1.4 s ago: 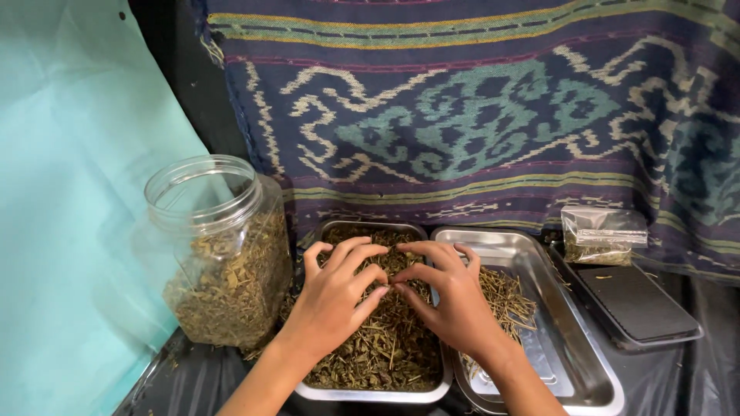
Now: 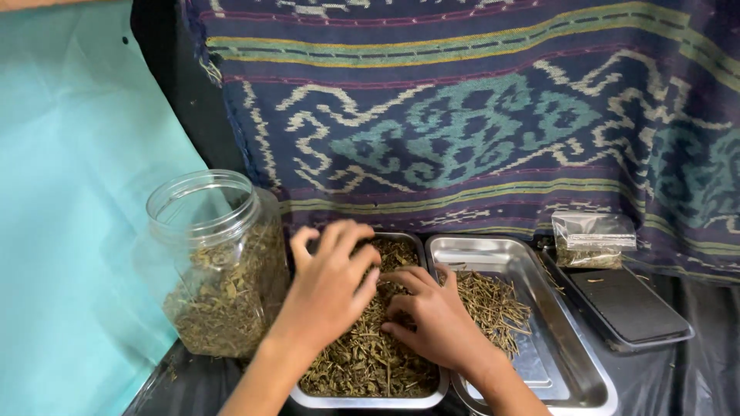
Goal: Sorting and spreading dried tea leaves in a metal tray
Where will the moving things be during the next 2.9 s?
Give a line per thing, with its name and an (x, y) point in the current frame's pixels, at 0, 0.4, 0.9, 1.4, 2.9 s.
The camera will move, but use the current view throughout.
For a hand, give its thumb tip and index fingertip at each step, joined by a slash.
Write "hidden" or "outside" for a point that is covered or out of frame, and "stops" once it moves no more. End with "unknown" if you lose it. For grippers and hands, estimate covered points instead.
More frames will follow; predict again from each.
left hand: (375, 271)/(376, 262) (385, 320)/(378, 304) (378, 308)/(373, 309) (379, 310)/(379, 306) (385, 320)/(383, 311)
right hand: (384, 329)/(393, 320) (394, 312)/(398, 308) (399, 303)/(396, 301) (395, 305)/(391, 300) (397, 324)/(398, 317)

